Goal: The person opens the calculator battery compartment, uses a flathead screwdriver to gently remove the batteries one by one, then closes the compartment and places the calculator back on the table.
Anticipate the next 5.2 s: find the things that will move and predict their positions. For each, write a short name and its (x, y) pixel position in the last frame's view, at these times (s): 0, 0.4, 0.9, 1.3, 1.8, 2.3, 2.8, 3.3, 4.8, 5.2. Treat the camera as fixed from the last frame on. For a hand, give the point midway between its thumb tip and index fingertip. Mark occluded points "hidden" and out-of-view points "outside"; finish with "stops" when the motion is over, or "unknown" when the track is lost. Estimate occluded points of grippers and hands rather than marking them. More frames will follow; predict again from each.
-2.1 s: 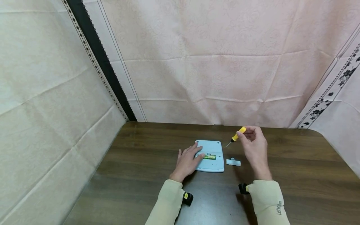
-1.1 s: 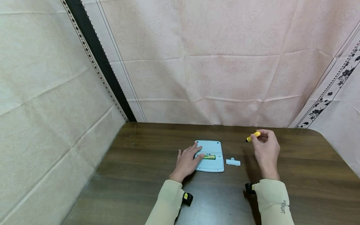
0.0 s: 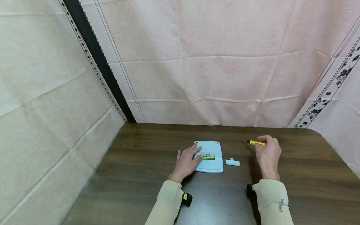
yellow-handled screwdriver: (254, 142) (252, 146) (252, 151) (251, 152) (252, 154) stops
right hand: (257, 142) (255, 146) (254, 151) (253, 153) (253, 155) (253, 155) (250, 147) (230, 143) (206, 159) (206, 159)

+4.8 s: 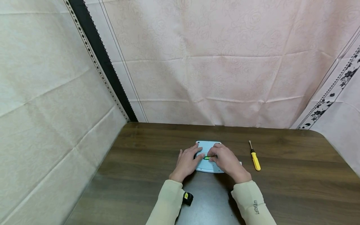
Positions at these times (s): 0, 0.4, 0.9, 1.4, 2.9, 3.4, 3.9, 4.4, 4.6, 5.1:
green battery: (208, 158) (208, 158) (208, 158) (212, 154) (225, 143) (228, 146) (228, 148) stops
right hand: (208, 159) (208, 159) (208, 158) (211, 154) (225, 143) (228, 146) (228, 149) stops

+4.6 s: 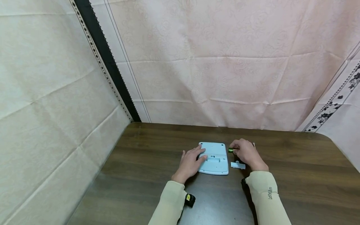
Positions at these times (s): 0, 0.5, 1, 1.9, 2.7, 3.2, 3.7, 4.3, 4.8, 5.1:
right hand: (232, 151) (232, 151) (232, 151) (233, 153) (234, 154) (235, 154) (237, 154) (238, 157) (237, 162) (237, 164)

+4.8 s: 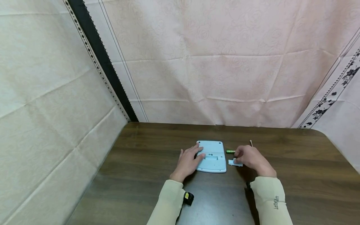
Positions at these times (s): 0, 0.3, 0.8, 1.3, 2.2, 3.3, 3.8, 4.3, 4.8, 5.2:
light blue battery cover: (235, 163) (235, 163) (235, 162) (234, 158) (224, 152) (211, 157) stops
right hand: (234, 160) (234, 162) (235, 160) (235, 155) (224, 149) (210, 153) stops

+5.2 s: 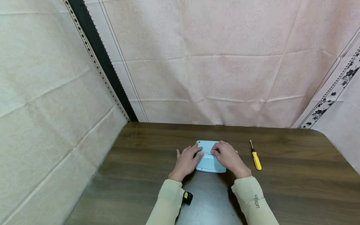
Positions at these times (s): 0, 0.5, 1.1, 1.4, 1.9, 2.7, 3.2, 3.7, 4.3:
light blue battery cover: (210, 157) (211, 157) (210, 157) (210, 157) (210, 157) (210, 157) (208, 156) (209, 150) (209, 146)
right hand: (211, 153) (211, 153) (212, 153) (212, 153) (211, 153) (217, 154) (216, 153) (216, 146) (221, 144)

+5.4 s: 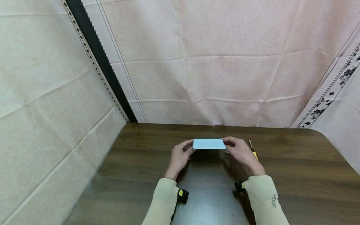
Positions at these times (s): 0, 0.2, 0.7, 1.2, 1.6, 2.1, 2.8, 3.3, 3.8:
light blue calculator: (209, 144) (209, 143) (208, 147) (208, 147) (207, 148) (206, 150) (206, 152) (206, 153) hidden

